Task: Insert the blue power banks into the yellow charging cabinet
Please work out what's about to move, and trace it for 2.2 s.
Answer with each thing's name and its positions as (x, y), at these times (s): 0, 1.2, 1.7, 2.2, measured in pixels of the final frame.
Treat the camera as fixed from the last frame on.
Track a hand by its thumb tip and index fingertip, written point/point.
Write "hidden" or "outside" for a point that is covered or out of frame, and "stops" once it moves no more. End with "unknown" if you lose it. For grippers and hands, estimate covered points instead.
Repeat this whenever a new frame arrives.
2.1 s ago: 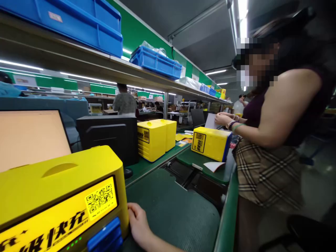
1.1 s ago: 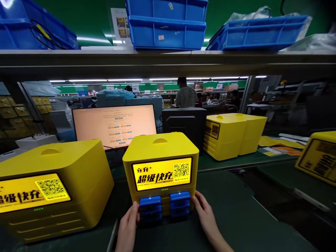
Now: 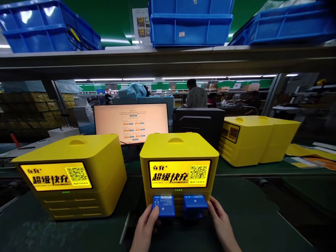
left hand: (156, 207)/(158, 205) (149, 205)/(156, 207) (161, 215)/(155, 214) (157, 213)/(159, 207)

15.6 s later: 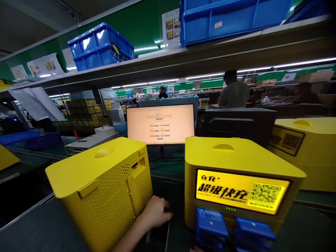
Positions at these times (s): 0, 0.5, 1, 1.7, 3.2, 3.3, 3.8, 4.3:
yellow charging cabinet with empty slots: (105, 193) (105, 193) (111, 196) (84, 219) (105, 170) stops
black power cable: hidden hidden (218, 243) (132, 197) hidden hidden hidden hidden
blue power bank: (212, 223) (212, 223) (212, 223) (212, 223) (212, 223) (212, 223) (212, 223) (192, 215)
blue power bank: (211, 237) (211, 237) (211, 237) (211, 237) (211, 237) (211, 237) (211, 237) (195, 233)
left hand: (170, 214)/(168, 215) (148, 245)/(161, 229) (114, 149)/(118, 147) (101, 173)/(113, 158) (141, 217)/(146, 200) (155, 240)/(160, 219) (177, 218)/(168, 198) (178, 213)/(169, 196)

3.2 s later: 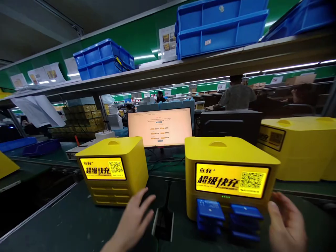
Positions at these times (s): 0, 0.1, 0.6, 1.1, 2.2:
blue power bank: (211, 210) (211, 210) (211, 210) (194, 203) (192, 201)
blue power bank: (209, 223) (209, 223) (209, 223) (197, 213) (192, 209)
blue power bank: (209, 232) (209, 232) (209, 232) (209, 232) (197, 211)
blue power bank: (245, 236) (245, 236) (245, 236) (231, 221) (227, 216)
left hand: (149, 209)/(153, 195) (163, 231)/(166, 212) (181, 209)/(171, 193) (182, 205)/(172, 193) (190, 215)/(172, 191)
right hand: (269, 205)/(273, 196) (269, 209)/(263, 206) (241, 209)/(236, 198) (233, 224)/(238, 200) (229, 224)/(239, 203)

